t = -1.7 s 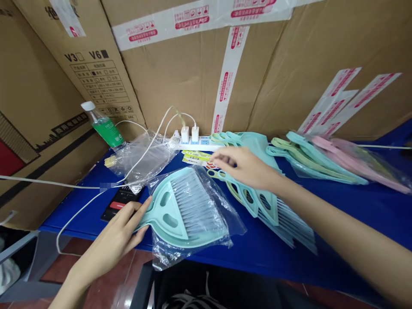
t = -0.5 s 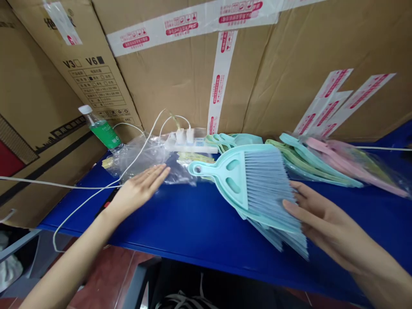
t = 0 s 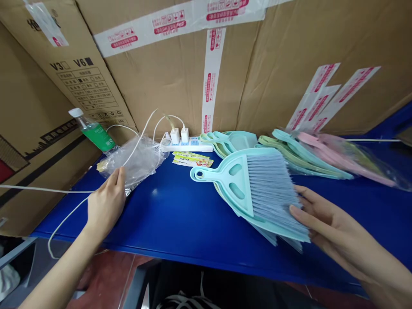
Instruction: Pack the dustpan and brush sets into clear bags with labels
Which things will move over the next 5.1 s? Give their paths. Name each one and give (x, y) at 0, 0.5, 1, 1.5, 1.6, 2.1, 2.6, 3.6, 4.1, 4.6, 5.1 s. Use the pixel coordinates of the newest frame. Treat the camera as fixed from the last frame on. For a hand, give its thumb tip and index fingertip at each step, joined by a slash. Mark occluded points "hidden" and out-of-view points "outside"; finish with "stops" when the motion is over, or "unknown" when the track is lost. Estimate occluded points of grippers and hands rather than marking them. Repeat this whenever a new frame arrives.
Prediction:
teal hand brush: (251, 185) (244, 189) (261, 191) (287, 195) (297, 200) (283, 211) (275, 214) stops
teal dustpan: (254, 191) (246, 196) (259, 197) (277, 179) (274, 165) (248, 143) (255, 142) (245, 140) stops
pink hand brush: (346, 156) (346, 156) (346, 156) (346, 156) (346, 156) (346, 156) (346, 156) (345, 147) (321, 154) (296, 162) (166, 196)
pink dustpan: (348, 161) (348, 161) (348, 161) (348, 161) (348, 161) (348, 161) (348, 161) (342, 154) (322, 161) (300, 169) (170, 202)
clear plastic bag: (370, 163) (370, 163) (370, 163) (370, 163) (370, 163) (370, 163) (370, 163) (354, 149) (339, 157) (320, 167) (180, 207)
yellow paper label: (364, 158) (364, 158) (364, 158) (364, 158) (364, 158) (364, 158) (364, 158) (371, 145) (359, 151) (345, 158) (218, 149)
left hand: (119, 181)/(126, 169) (191, 188)/(189, 161) (223, 200)/(226, 185) (240, 192)/(247, 179) (235, 182)/(243, 168) (225, 139)/(224, 137) (238, 137)/(237, 134) (322, 135)/(327, 133) unknown
right hand: (281, 201)/(275, 180) (276, 205)/(258, 189) (259, 233)/(255, 222) (281, 213)/(286, 224) (291, 212)/(296, 222) (283, 225)/(279, 219) (278, 216)/(270, 187) (352, 157)/(337, 159) unknown

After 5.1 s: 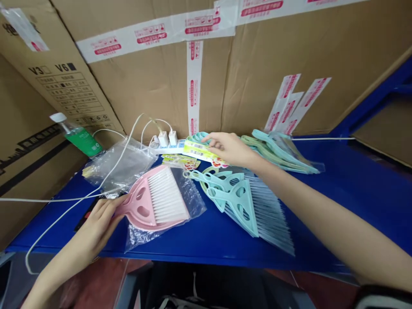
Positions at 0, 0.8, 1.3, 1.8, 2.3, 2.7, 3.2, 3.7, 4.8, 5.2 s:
pink hand brush: (153, 199) (171, 200) (196, 194) (212, 185) (220, 186) (220, 196) (238, 188) (257, 203) (269, 216) (269, 216)
pink dustpan: (158, 205) (175, 207) (199, 200) (214, 191) (222, 193) (224, 203) (241, 180) (221, 140) (239, 147) (229, 143)
clear plastic bag: (166, 209) (182, 213) (211, 206) (145, 172) (124, 161) stops
yellow paper label: (203, 152) (181, 159) stops
left hand: (119, 216)/(131, 197) (135, 203)/(148, 189) (172, 216)/(188, 204) (117, 190)/(142, 175) (126, 180)/(122, 168) (187, 192)/(192, 178) (214, 197)/(212, 177) (203, 144)/(197, 138) (221, 138)/(217, 139) (212, 132)/(210, 133)
right hand: (210, 151)/(200, 147) (204, 200)/(195, 188) (217, 196)/(205, 179) (232, 190)/(220, 174) (244, 192)/(231, 175) (253, 196)/(242, 172) (229, 210)/(233, 213) (251, 221)/(247, 212) (274, 155)/(266, 148) (272, 157)/(263, 146)

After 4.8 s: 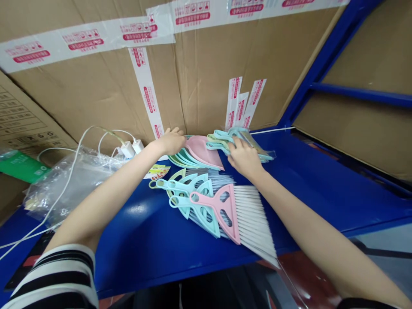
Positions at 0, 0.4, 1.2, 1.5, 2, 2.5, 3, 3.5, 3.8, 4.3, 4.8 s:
pink hand brush: (233, 213) (233, 213) (212, 199) (221, 202) (223, 194) stops
pink dustpan: (203, 150) (194, 147) (198, 148) stops
teal hand brush: (239, 137) (239, 137) (239, 137) (239, 137) (244, 142) (216, 144) (146, 206) (118, 222) (110, 227) (112, 233) (76, 241)
teal dustpan: (248, 142) (248, 142) (248, 142) (248, 142) (245, 148) (219, 150) (147, 214) (119, 229) (110, 234) (112, 240) (78, 247)
clear plastic bag: (256, 143) (256, 143) (256, 143) (256, 143) (250, 144) (229, 145) (146, 229) (111, 247) (98, 251) (105, 253) (85, 252)
yellow paper label: hidden hidden hidden hidden hidden (226, 141) (176, 189) (161, 201) (162, 207) (163, 217) (155, 167)
left hand: (182, 144)/(181, 145) (172, 140)/(173, 140) (188, 187)/(200, 186) (199, 189)/(203, 190) (224, 140)/(229, 138) (181, 148)/(198, 139) (92, 237)/(128, 208) (62, 261)/(100, 228) (66, 259)/(99, 229) (56, 268)/(88, 236) (20, 293)/(36, 260)
right hand: (231, 154)/(225, 148) (230, 156)/(222, 147) (232, 146)/(234, 134) (241, 145)/(241, 146) (257, 149)/(253, 151) (248, 148)/(242, 140) (176, 207)/(172, 200) (151, 215)/(157, 221) (133, 216)/(144, 223) (134, 220)/(124, 201) (145, 169)/(132, 168)

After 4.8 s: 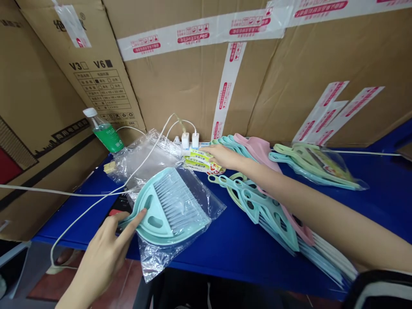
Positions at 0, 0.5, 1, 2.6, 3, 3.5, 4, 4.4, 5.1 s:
teal hand brush: (166, 206) (206, 199) (233, 192) (274, 197) (281, 200) (299, 197) (325, 222) (347, 249) (347, 249)
teal dustpan: (171, 212) (211, 205) (240, 200) (285, 206) (294, 211) (311, 192) (260, 143) (267, 147) (272, 150)
clear plastic bag: (179, 219) (217, 214) (258, 208) (152, 163) stops
left hand: (126, 233)/(145, 211) (165, 206)/(184, 194) (215, 221)/(232, 206) (164, 158)/(161, 155) (247, 203)/(245, 184) (267, 202)/(267, 190) (244, 137)/(240, 129) (254, 139)/(248, 134) (257, 141)/(257, 140)
right hand: (209, 158)/(195, 155) (231, 197)/(222, 190) (265, 203)/(248, 188) (321, 212)/(306, 200) (341, 211)/(310, 195) (303, 221)/(312, 229) (349, 244)/(329, 236) (310, 168)/(306, 155) (319, 163)/(308, 152)

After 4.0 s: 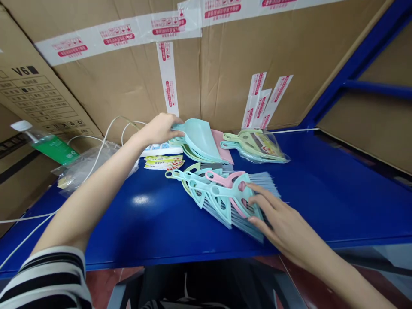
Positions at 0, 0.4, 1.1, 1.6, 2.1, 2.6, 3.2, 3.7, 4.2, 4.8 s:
teal hand brush: (251, 197) (265, 218) stops
teal dustpan: (200, 138) (208, 141) (217, 143) (210, 142) stops
green hand brush: (254, 143) (254, 143) (254, 143) (251, 143) (257, 143) (227, 159) (182, 192) (171, 199) (165, 198) (159, 197)
green dustpan: (257, 149) (257, 149) (257, 149) (252, 149) (259, 149) (230, 165) (185, 198) (174, 205) (168, 204) (162, 203)
clear plastic bag: (267, 146) (267, 146) (267, 146) (262, 146) (266, 147) (238, 166) (192, 206) (181, 213) (174, 212) (169, 211)
yellow paper label: (265, 142) hidden hidden hidden (266, 141) (239, 158) (196, 187) (185, 193) (178, 192) (172, 193)
left hand: (183, 135)/(182, 128) (194, 136)/(193, 131) (202, 136)/(205, 135) (213, 136)/(213, 135) (236, 140)/(247, 137) (198, 165)/(211, 151) (149, 210)/(161, 193) (135, 219)/(147, 201) (129, 217)/(141, 202) (126, 219)/(140, 202)
right hand: (250, 212)/(247, 209) (244, 154)/(242, 143) (250, 148)/(244, 140) (247, 149)/(247, 143) (272, 145)/(264, 146) (240, 152)/(236, 149) (202, 183)/(208, 187) (181, 193)/(206, 199) (185, 194)/(201, 200) (179, 191)/(193, 193)

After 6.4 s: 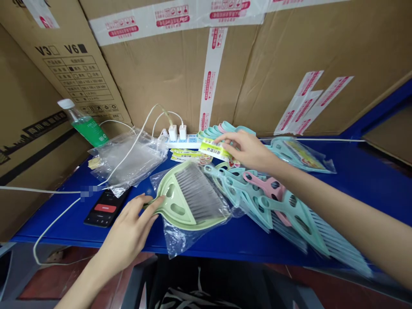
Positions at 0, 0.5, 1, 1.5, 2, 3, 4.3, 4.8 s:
green hand brush: (187, 197) (160, 200) (191, 195) (214, 183) (223, 185) (241, 188) (324, 214) (331, 205)
green dustpan: (191, 203) (164, 206) (195, 201) (219, 190) (228, 192) (246, 196) (249, 133) (253, 134)
clear plastic bag: (194, 209) (173, 208) (200, 209) (233, 196) (153, 158) (134, 150) stops
yellow paper label: (216, 150) (188, 155) stops
left hand: (153, 215)/(164, 199) (127, 225)/(138, 206) (151, 211)/(165, 196) (194, 212)/(212, 199) (137, 178)/(157, 166) (202, 191)/(205, 169) (233, 124)/(230, 122) (237, 125)/(236, 123)
right hand: (221, 146)/(210, 147) (193, 146)/(184, 147) (210, 193)/(214, 196) (234, 184)/(220, 177) unknown

